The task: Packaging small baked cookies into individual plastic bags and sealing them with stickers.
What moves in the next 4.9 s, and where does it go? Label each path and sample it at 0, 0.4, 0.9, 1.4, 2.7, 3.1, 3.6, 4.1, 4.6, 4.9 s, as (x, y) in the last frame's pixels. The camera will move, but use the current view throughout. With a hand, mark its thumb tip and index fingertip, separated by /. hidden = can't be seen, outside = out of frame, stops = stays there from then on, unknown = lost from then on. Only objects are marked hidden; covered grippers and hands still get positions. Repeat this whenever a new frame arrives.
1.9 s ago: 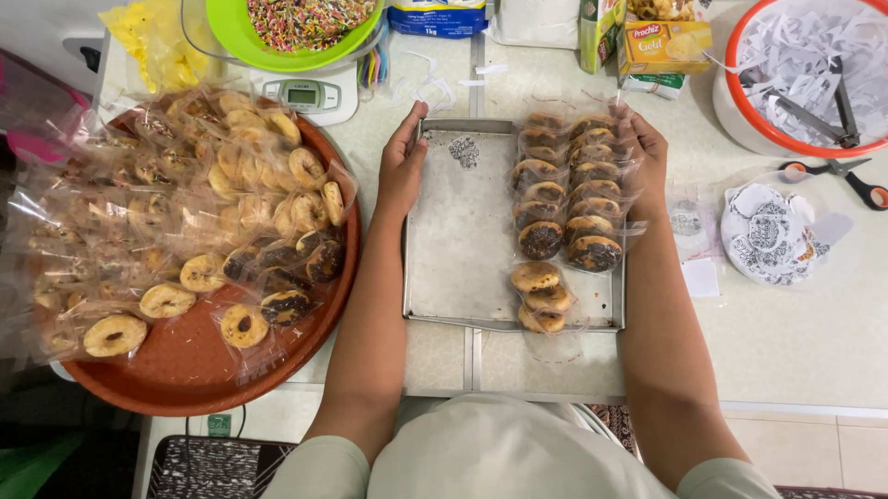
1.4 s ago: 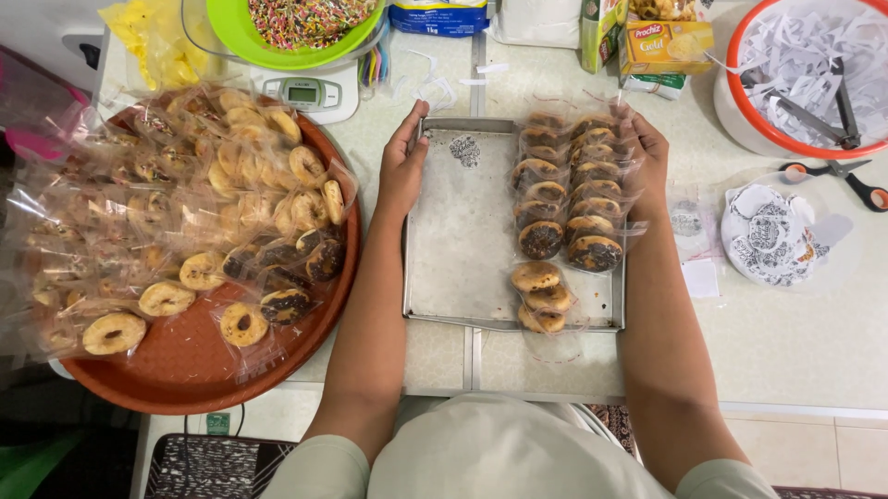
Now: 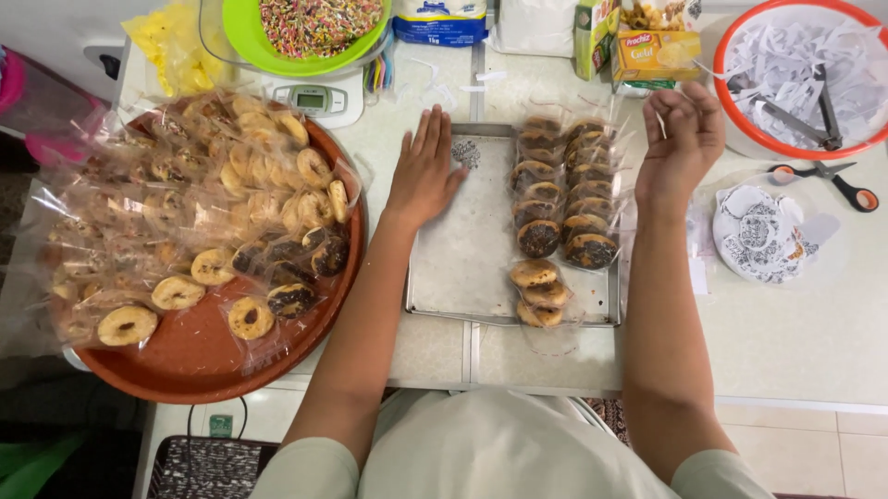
stack of three bagged cookies: (540, 292) (540, 292) (540, 292) (540, 292) (540, 292) (540, 292) (540, 292) (542, 274) (533, 275) (534, 280)
clear plastic bag with stickers: (692, 230) (692, 230) (692, 230) (692, 230) (677, 232) (686, 237) (662, 227) stops
left hand: (468, 168)/(446, 114) (475, 172)/(453, 120) (472, 172)/(453, 119) (600, 236)/(613, 236) (635, 248)/(652, 232) (667, 246)/(720, 194) (504, 316)/(531, 270) (546, 287)/(544, 243) (537, 283)/(534, 240) (545, 324)/(537, 247)
right hand: (674, 107)/(687, 89) (730, 125)/(725, 118) (674, 121)/(661, 119) (742, 113)/(740, 112) (858, 128)/(840, 109) (752, 140)/(738, 134) (671, 146)/(667, 148) (678, 146)/(676, 151) (673, 169)/(661, 158) (588, 289)/(574, 260)

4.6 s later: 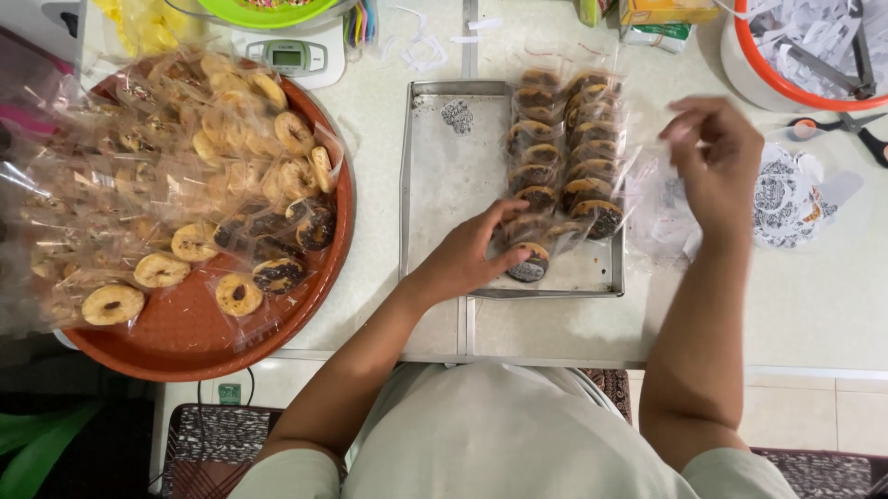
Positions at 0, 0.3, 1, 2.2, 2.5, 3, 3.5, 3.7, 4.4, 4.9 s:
stack of three bagged cookies: (526, 247) (528, 252) (456, 223) (442, 123) (455, 102) (457, 101) (463, 109) (454, 105) (446, 110) (446, 115)
left hand: (531, 255)/(529, 208) (539, 297)/(532, 216) (486, 265)/(472, 192) (467, 152)/(435, 99) (476, 129)/(458, 85) (474, 132)/(448, 50) (467, 143)/(439, 74) (456, 133)/(427, 69) (432, 137)/(395, 76) (412, 192)/(411, 125)
right hand: (682, 126)/(669, 113) (586, 260)/(571, 229) (483, 224)/(486, 214) (849, 30)/(845, 46) (848, 18)/(861, 46) (438, 165)/(478, 98) (456, 145)/(500, 88) (455, 147)/(471, 81) (464, 154)/(495, 95) (526, 220)/(500, 230)

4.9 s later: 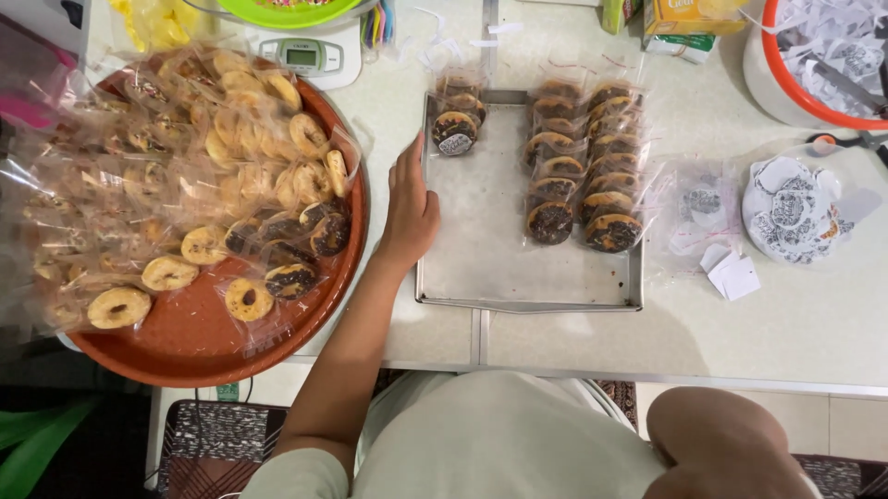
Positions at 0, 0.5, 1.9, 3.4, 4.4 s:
bagged chocolate cookie: (549, 223) (549, 223) (554, 230) (521, 175) (527, 166)
square white-backed labels: (730, 273) (730, 273) (730, 273) (721, 280) (695, 160)
left hand: (423, 196)/(424, 129) (422, 204)/(420, 138) (456, 195)/(450, 156) (535, 186)/(531, 170) (541, 179)/(533, 166)
right hand: (549, 232)/(519, 241) (618, 297)/(617, 265) (562, 233)/(560, 226) (700, 289)/(734, 291) (775, 208)/(795, 203)

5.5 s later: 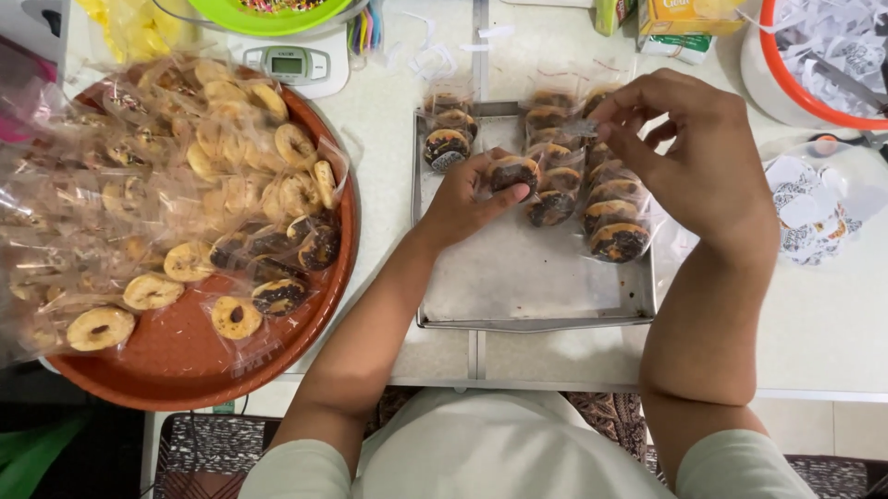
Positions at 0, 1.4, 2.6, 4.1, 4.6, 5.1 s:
bagged chocolate cookie: (513, 176) (518, 216) (508, 194) (451, 162) stops
round printed sticker: (580, 129) (533, 218) (510, 202) hidden hidden (450, 173)
left hand: (525, 190)/(522, 182) (542, 240)/(543, 224) (515, 199)/(512, 185) (462, 175)/(427, 124) (447, 169)/(411, 123) (433, 167)/(434, 141)
right hand: (605, 130)/(600, 122) (549, 209)/(542, 205) (563, 191)/(554, 137) (460, 178)/(481, 122) (458, 179)/(484, 126) (468, 165)/(476, 148)

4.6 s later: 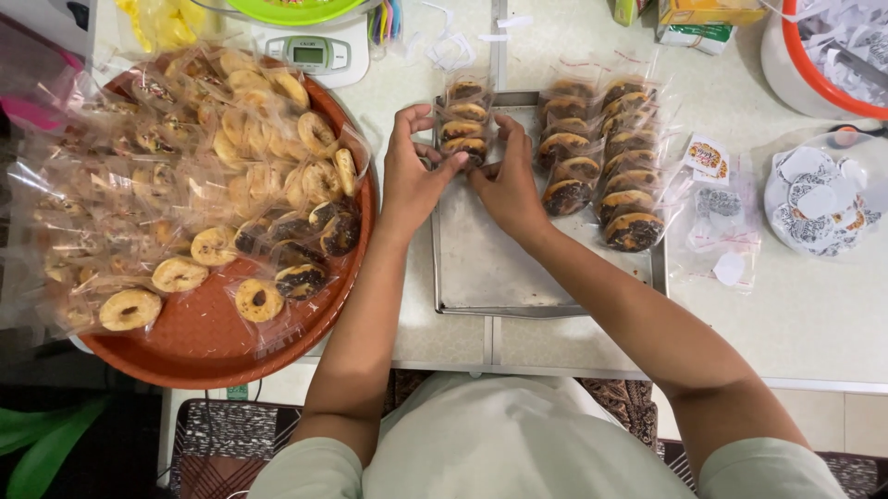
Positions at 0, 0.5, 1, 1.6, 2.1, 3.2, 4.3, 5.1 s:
bagged chocolate cookie: (566, 197) (566, 197) (566, 197) (566, 197) (532, 196) (512, 206) (544, 215) (540, 213)
round printed sticker: hidden hidden hidden hidden hidden (852, 167) (558, 213) (554, 215)
left hand: (463, 157)/(428, 111) (450, 155)/(451, 128) (439, 142)/(438, 140) (459, 159)/(446, 148) (554, 222)/(536, 186) (531, 214)/(523, 216) (558, 231)/(560, 222) (546, 239)/(550, 215)
right hand: (473, 167)/(500, 115) (484, 153)/(491, 136) (485, 155)/(490, 135) (591, 185)/(590, 162) (549, 198)/(549, 193) (855, 163)/(845, 165) (570, 202)/(557, 203) (564, 218)/(551, 197)

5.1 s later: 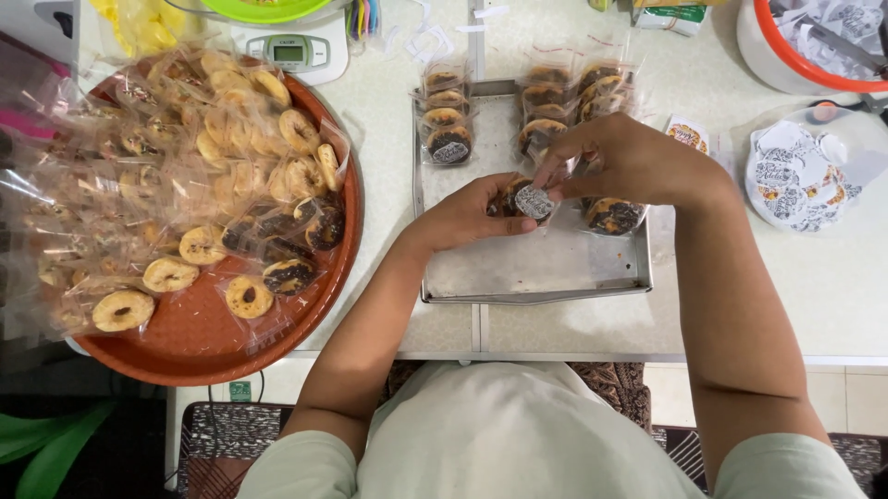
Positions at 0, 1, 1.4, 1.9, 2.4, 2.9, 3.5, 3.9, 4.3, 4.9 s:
bagged chocolate cookie: (523, 201) (464, 167) (454, 161) (450, 162) stops
bagged chocolate cookie: (556, 163) (556, 163) (556, 163) (556, 163) (553, 160) (550, 157) (501, 199) (505, 193) (519, 190) (519, 205)
round printed sticker: (534, 202) (466, 174) (458, 169) (454, 172) stops
round printed sticker: hidden hidden hidden hidden hidden hidden hidden hidden (815, 90) (543, 157)
left hand: (531, 227)/(535, 204) (480, 183)/(462, 146) (456, 176)/(423, 146) (454, 173)/(418, 131) (447, 166)/(397, 126) (512, 207)/(481, 185) (518, 213)/(518, 202) (515, 203)/(524, 188) (524, 197)/(533, 193) (528, 210)/(516, 213)
right hand: (546, 205)/(532, 184) (473, 192)/(476, 154) (467, 179)/(476, 141) (458, 176)/(478, 126) (525, 156)/(517, 122) (563, 138)/(556, 135) (755, 140)/(763, 122) (762, 187)/(785, 172) (841, 95)/(825, 101) (556, 140)/(549, 139)

